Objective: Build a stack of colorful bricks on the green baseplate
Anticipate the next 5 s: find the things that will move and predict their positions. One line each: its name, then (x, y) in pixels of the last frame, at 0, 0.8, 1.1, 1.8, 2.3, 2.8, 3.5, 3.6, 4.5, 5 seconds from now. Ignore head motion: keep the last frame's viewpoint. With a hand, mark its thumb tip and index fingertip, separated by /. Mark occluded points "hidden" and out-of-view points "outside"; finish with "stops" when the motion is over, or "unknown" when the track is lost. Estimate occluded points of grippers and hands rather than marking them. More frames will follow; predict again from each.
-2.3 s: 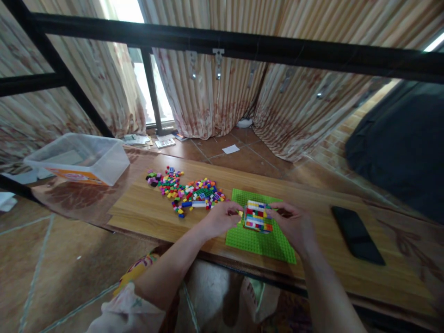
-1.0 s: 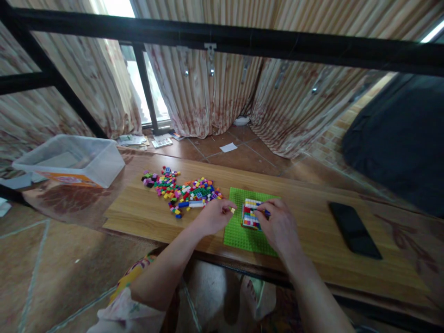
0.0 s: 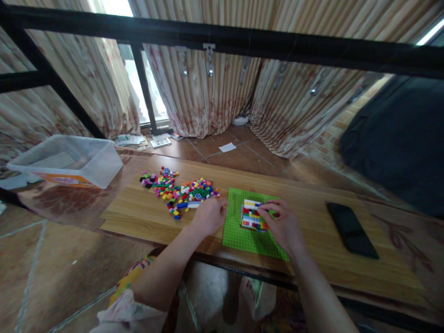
left hand: (222, 209)/(227, 212) (222, 210)/(225, 215) (222, 211)/(226, 216) (224, 201)/(224, 204) (225, 197)/(228, 200) (262, 206)/(257, 197) (242, 197)/(244, 192) (240, 200)/(243, 195) (242, 207)/(247, 204) (242, 208)/(247, 204)
right hand: (259, 208)/(258, 210) (256, 208)/(257, 209) (255, 208)/(257, 209) (272, 202)/(268, 203) (279, 200)/(275, 204) (260, 207)/(252, 202) (267, 205)/(262, 205) (264, 207)/(259, 206) (263, 206)/(260, 204) (259, 205)/(259, 200)

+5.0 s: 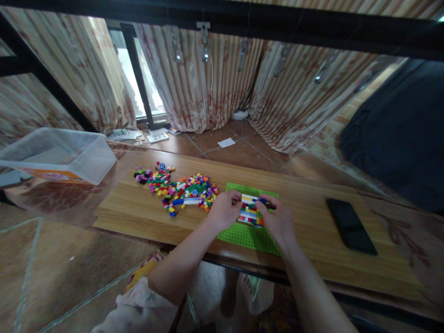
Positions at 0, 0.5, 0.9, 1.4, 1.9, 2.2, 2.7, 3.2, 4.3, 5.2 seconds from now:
small pink brick: hidden hidden hidden hidden (253, 197) (253, 202) (258, 205) (252, 208) hidden hidden
left hand: (240, 204)/(245, 201) (226, 195)/(231, 192) (211, 188)/(217, 188) (216, 192)/(219, 191) (253, 199)/(253, 194) (256, 203)/(255, 195) (244, 199)/(242, 196) (242, 202)/(242, 199) (246, 202)/(245, 197) (255, 205)/(253, 197)
right hand: (257, 201)/(258, 196) (266, 197)/(263, 196) (266, 196)/(261, 197) (268, 197)/(263, 198) (256, 203)/(250, 195) (255, 203)/(250, 201) (260, 206)/(258, 206) (254, 208)/(252, 209) (261, 204)/(258, 203) (253, 208)/(247, 203)

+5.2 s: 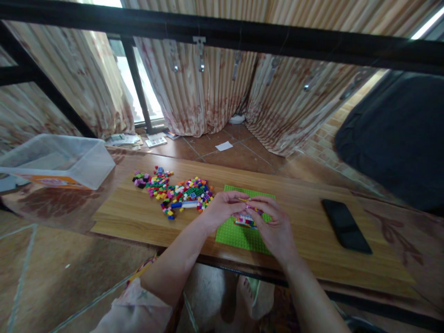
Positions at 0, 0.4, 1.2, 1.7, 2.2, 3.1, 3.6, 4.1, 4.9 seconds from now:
small orange-yellow brick: (247, 201) (247, 202) (254, 208) (253, 209) (255, 209) hidden hidden hidden hidden
long yellow brick: (214, 218) (214, 218) (214, 218) (214, 218) (214, 218) (214, 218) (216, 216) (223, 210) (244, 203)
left hand: (252, 206)/(250, 199) (254, 209)/(250, 201) (245, 202)/(244, 202) (242, 203)/(243, 203) (241, 204)/(242, 203) (211, 192)/(213, 188) (212, 217)/(216, 218) (219, 211)/(222, 214) (237, 205)/(246, 205)
right hand: (250, 209)/(244, 206) (248, 211)/(244, 207) (254, 210)/(252, 210) (253, 209)/(253, 209) (252, 208)/(256, 208) (271, 199)/(274, 201) (266, 201)/(267, 201) (264, 197)/(266, 200) (262, 199)/(261, 202)

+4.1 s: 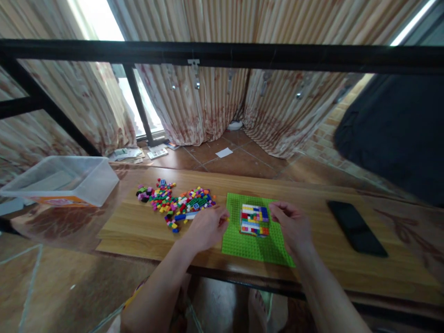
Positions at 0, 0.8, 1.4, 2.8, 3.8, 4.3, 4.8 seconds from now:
long yellow brick: (228, 219) (248, 211) stops
left hand: (223, 221)/(226, 224) (241, 214)/(250, 213) (245, 214)/(252, 209) (238, 205)/(240, 203) (185, 217)/(194, 215) (191, 210)/(195, 203) (201, 205)/(203, 202)
right hand: (268, 204)/(270, 206) (266, 206)/(265, 209) (264, 208)/(261, 210) unknown

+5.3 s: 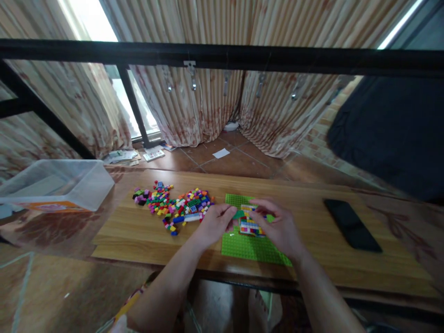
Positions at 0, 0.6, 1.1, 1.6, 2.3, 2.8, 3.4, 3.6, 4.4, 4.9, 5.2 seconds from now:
dark green brick: (239, 215) (245, 219) stops
long white brick: (193, 217) (193, 217) (193, 217) (193, 217) (193, 217) (193, 217) (193, 217) (193, 217) (202, 204) (196, 226) (196, 226)
left hand: (238, 208)/(235, 223) (243, 210)/(240, 225) (242, 214)/(240, 225) (244, 213)/(241, 222) (246, 213)/(242, 219) (245, 213)/(242, 217) (192, 217)/(198, 214) (188, 222)/(193, 216) (205, 211)/(202, 218) (194, 221)/(197, 215) (192, 212)/(198, 200)
right hand: (251, 212)/(248, 204) (249, 222)/(245, 218) (253, 219)/(252, 215) (250, 211)/(252, 204) (250, 211)/(250, 204) (252, 211)/(251, 204) (270, 199)/(263, 200) (267, 200)/(259, 202) (265, 200)/(258, 202) (259, 203)/(254, 206) (259, 204)/(254, 207)

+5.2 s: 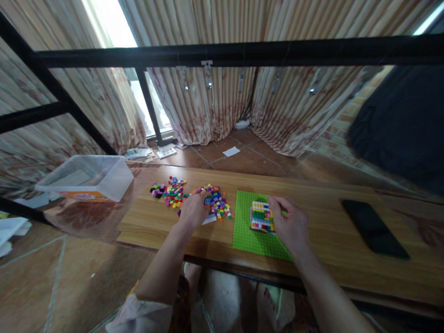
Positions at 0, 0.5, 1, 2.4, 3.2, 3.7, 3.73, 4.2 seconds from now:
small purple brick: hidden hidden hidden (220, 192) (259, 213) (254, 216) stops
left hand: (205, 206)/(210, 195) (199, 204)/(205, 198) (201, 203)/(208, 200) (221, 194)/(222, 193) (261, 211)/(259, 220) (252, 214)/(254, 221) stops
right hand: (272, 200)/(266, 203) (279, 198)/(273, 200) (277, 199)/(270, 202) (275, 202)/(269, 204) (258, 215)/(253, 214) (256, 218)/(255, 217) (256, 218)/(256, 217) (259, 215)/(257, 219)

